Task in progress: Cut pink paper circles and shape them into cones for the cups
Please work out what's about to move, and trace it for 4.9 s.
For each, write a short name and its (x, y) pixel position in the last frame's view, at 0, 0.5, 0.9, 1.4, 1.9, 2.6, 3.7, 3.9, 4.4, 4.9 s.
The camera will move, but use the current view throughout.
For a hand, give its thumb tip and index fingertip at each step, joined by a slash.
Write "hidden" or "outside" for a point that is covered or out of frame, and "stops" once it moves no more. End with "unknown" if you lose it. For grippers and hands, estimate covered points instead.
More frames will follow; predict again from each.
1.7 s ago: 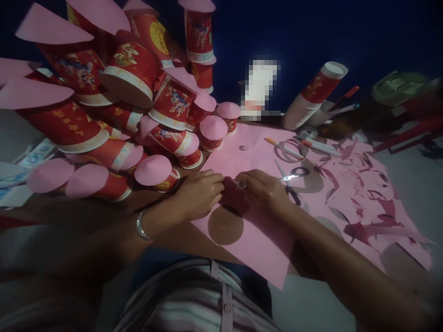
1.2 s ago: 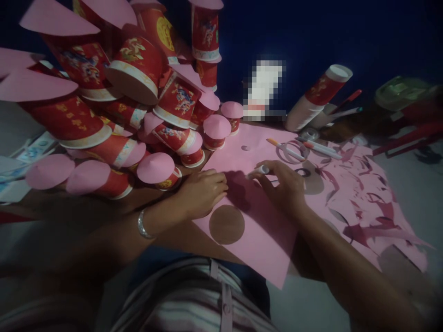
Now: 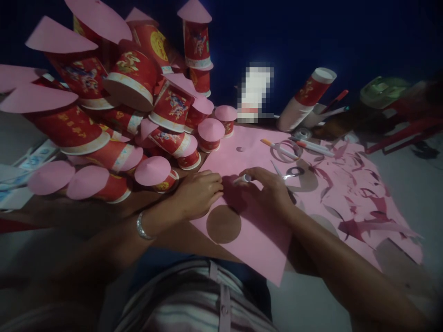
white glue stick: (242, 179) (252, 171) (271, 150) (255, 161) (252, 161) (251, 159) (280, 141) (280, 143) (270, 151) (262, 156)
small translucent glue cap: (239, 148) (239, 148) (239, 148) hidden hidden hidden (246, 143) (245, 146) (249, 150) (247, 155)
left hand: (222, 193)/(220, 195) (223, 193)/(223, 194) (227, 187)/(230, 183) (262, 165)/(256, 160) (259, 166)/(253, 156) (258, 156)/(246, 162) (244, 151)/(251, 149) (248, 149)/(252, 144) (246, 153)/(255, 143) (247, 156)/(253, 147)
right hand: (243, 181)/(240, 179) (255, 168)/(253, 167) (280, 153)/(273, 151) (264, 167)/(257, 166) (256, 175)/(256, 167) (262, 170)/(261, 163) (289, 147)/(284, 145) (291, 146)/(289, 141) (283, 153)/(278, 149) (273, 159)/(268, 157)

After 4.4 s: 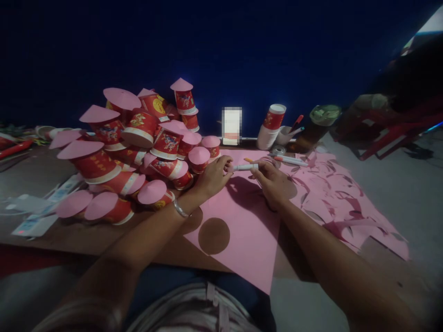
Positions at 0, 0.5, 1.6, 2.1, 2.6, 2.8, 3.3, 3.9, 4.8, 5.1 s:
pink paper circle: (221, 195) (221, 195) (221, 195) (226, 191) (224, 179) (223, 180) (223, 186) (225, 189) stops
left hand: (228, 171)/(233, 162) (229, 173)/(232, 166) (214, 201)/(218, 191) (215, 199)/(217, 194) (224, 179)/(220, 179) (221, 176)/(218, 178) (221, 183)/(218, 185) (225, 188)/(222, 188) (226, 188)/(226, 190) (230, 193)/(224, 193)
right hand: (250, 167)/(250, 165) (246, 173)/(244, 172) (244, 177)/(242, 171) (234, 186)/(233, 182) (235, 182)/(239, 185) (233, 184)/(237, 188) (232, 185)/(237, 189) stops

